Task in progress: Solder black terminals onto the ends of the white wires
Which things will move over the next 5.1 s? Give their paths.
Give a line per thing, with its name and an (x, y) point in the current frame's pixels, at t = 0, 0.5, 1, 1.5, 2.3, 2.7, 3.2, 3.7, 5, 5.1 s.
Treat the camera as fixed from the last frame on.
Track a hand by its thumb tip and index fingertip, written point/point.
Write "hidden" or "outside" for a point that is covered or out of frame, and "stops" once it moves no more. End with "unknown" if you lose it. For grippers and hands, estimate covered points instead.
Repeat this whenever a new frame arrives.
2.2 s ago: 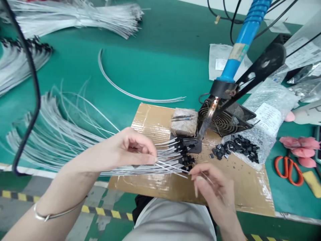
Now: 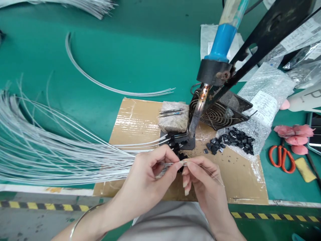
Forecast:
thin silver solder wire: (213, 176) (217, 179) (214, 179) (215, 180) (222, 178) (221, 178) (220, 178) (221, 179) (228, 185) (228, 184)
left hand: (180, 163)/(179, 171) (179, 160)/(179, 169) (180, 160)/(179, 171) (180, 158)/(177, 165) (179, 162)/(179, 172) (179, 161)/(180, 170) (178, 160)/(180, 169) (177, 162)/(181, 170) (179, 156)/(183, 161) (179, 157)/(183, 161)
right hand: (188, 163)/(185, 164) (190, 162)/(186, 163) (188, 163)/(186, 161) (189, 163)/(185, 162) (190, 163)/(190, 170) (190, 164)/(187, 169) (193, 161)/(188, 164) (193, 161)/(189, 165) (205, 149)/(205, 152) (205, 151)/(205, 154)

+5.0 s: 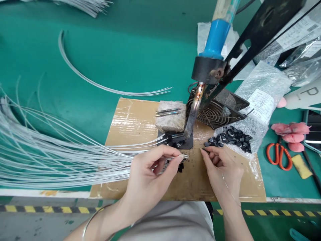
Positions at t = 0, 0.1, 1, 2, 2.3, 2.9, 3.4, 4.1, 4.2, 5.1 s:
small bunch of white wires: (104, 147) (104, 146) (107, 144) (106, 138) (106, 135) (107, 131) (107, 130) (104, 130) stops
thin silver solder wire: (226, 183) (226, 183) (221, 175) (219, 176) (214, 174) (211, 167) stops
small black terminal: hidden hidden (188, 160) (189, 150) (188, 144) (187, 142) stops
left hand: (176, 156)/(180, 160) (176, 156)/(181, 161) (180, 158)/(182, 165) (180, 149)/(180, 157) (179, 145)/(180, 152) (178, 140)/(179, 146) stops
right hand: (203, 148)/(203, 151) (203, 150)/(203, 153) (189, 154)/(190, 158) (209, 155)/(203, 151) (201, 153)/(201, 165) (196, 149)/(200, 160) stops

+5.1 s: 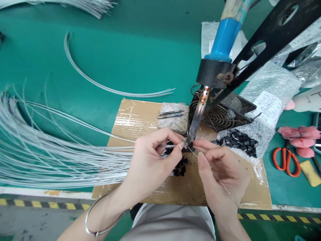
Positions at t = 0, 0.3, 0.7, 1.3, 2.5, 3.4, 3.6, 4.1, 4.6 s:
thin silver solder wire: (216, 176) (214, 178) (214, 179) (213, 180) (213, 181) (211, 181) stops
right hand: (198, 153)/(202, 165) (198, 154)/(201, 165) (197, 154)/(200, 166) (197, 154)/(198, 165) (194, 156)/(197, 164) (193, 158)/(196, 164) (192, 157)/(195, 163) stops

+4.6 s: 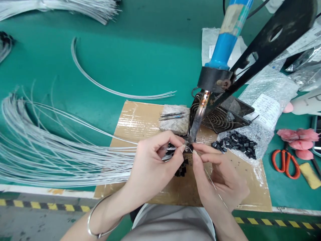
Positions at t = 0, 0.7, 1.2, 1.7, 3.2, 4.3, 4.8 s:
small bunch of white wires: hidden hidden hidden hidden hidden (69, 130) (103, 154)
thin silver solder wire: (211, 181) (211, 182) (210, 182) (210, 181) (257, 164) hidden (215, 190)
left hand: (180, 147)/(183, 155) (182, 147)/(183, 155) (182, 146)/(185, 155) (182, 147)/(185, 155) (147, 140)/(150, 136) (138, 177)/(126, 194) (167, 168)/(163, 178)
right hand: (193, 157)/(195, 161) (193, 156)/(195, 161) (192, 157)/(194, 160) (193, 156)/(194, 160) (287, 161)/(253, 150) (244, 162)/(227, 165) (186, 174)/(188, 187)

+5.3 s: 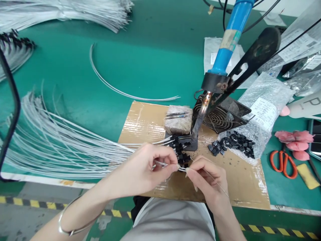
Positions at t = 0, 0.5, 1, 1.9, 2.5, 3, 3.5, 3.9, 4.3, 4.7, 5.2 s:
small bunch of white wires: (115, 143) (120, 143) (120, 143) (120, 142) (121, 143) stops
thin silver solder wire: (213, 178) (216, 179) (219, 180) (221, 177) (222, 179) (219, 177) (221, 177) (221, 178) (224, 177) (221, 179) (237, 174)
left hand: (178, 165)/(175, 174) (185, 166)/(185, 177) (187, 161)/(185, 171) (185, 159)/(184, 170) (184, 159)/(187, 169) (183, 158)/(187, 167) (184, 159)/(187, 169) (184, 159)/(187, 169) (184, 158)/(187, 167) (185, 159)/(187, 167) (184, 156)/(186, 161)
right hand: (186, 169)/(189, 181) (203, 158)/(196, 169) (195, 163)/(190, 162) (194, 162)/(189, 162) (195, 160)/(190, 163) (195, 161)/(192, 160) (194, 161)/(192, 162) (195, 161)/(192, 162) (195, 161)/(192, 165) (195, 160)/(192, 162) (214, 153)/(214, 150)

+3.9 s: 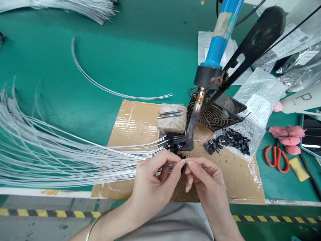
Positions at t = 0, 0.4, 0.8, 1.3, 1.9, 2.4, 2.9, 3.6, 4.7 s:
small bunch of white wires: (106, 149) (106, 148) (107, 149) (109, 148) (109, 148) (110, 148) (112, 146) (111, 141) (112, 133)
thin silver solder wire: (218, 179) (220, 178) (217, 181) (234, 173) (241, 183) (230, 181) (220, 179) (218, 179) (211, 168)
small black terminal: hidden hidden hidden hidden (214, 155) (200, 161) (190, 162) (190, 154) (189, 143)
left hand: (179, 160)/(182, 171) (179, 160)/(182, 169) (180, 160)/(182, 169) (179, 157)/(181, 162) (178, 157)/(181, 163) (179, 159)/(181, 165) (183, 160)/(184, 168) (184, 153)/(184, 160) (181, 140)/(183, 145)
right hand: (190, 163)/(187, 164) (190, 163)/(187, 167) (190, 161)/(187, 164) (210, 152)/(210, 149) (212, 156)/(214, 155) (203, 158)/(200, 154) (191, 158)/(189, 157) (212, 160)/(205, 147) (195, 150)/(199, 159)

